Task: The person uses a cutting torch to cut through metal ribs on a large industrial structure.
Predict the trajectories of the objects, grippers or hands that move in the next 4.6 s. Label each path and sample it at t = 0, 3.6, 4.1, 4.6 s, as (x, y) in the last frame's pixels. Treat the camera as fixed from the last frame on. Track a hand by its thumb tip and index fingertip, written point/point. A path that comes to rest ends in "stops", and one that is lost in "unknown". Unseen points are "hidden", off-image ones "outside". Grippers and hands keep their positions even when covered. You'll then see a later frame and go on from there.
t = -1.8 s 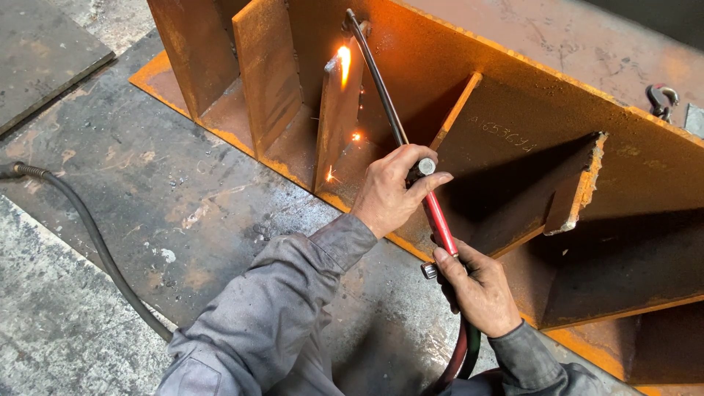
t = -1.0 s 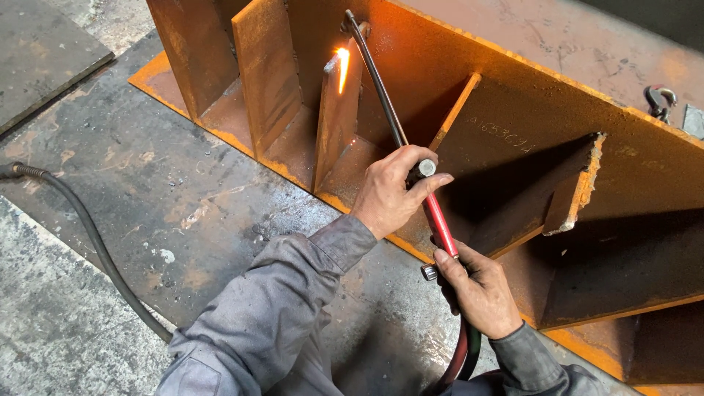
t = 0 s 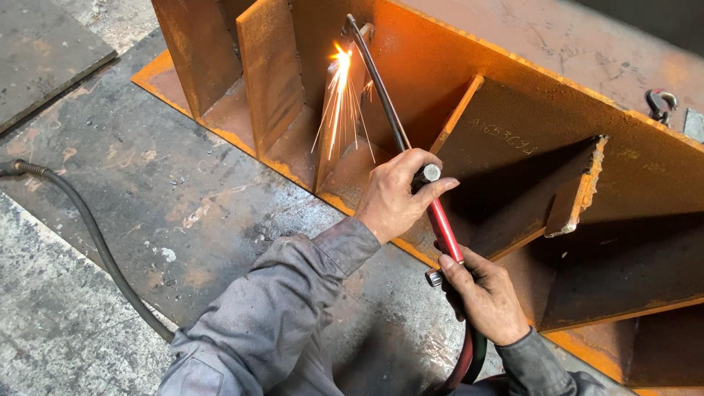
cutting torch with red handle: (412, 160) hidden hidden (479, 263)
red and green twin gas hose: (470, 356) outside outside outside
right hand: (445, 261)/(438, 246) outside unknown

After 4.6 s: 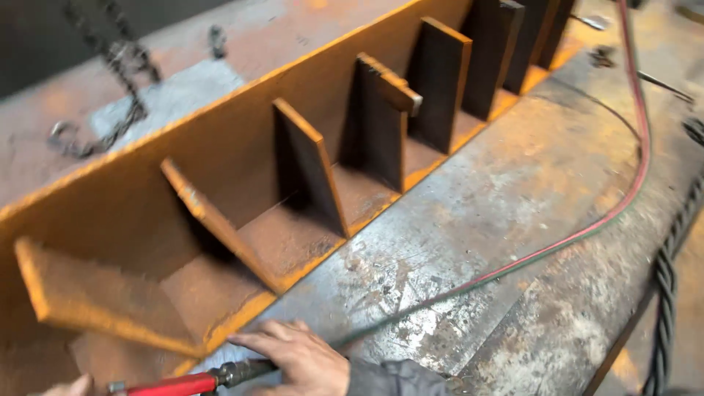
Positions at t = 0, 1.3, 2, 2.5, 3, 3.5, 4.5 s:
cutting torch with red handle: (165, 387) outside outside outside outside stops
left hand: (110, 391)/(74, 364) outside outside outside outside outside outside
right hand: outside/(230, 338) outside outside outside outside stops

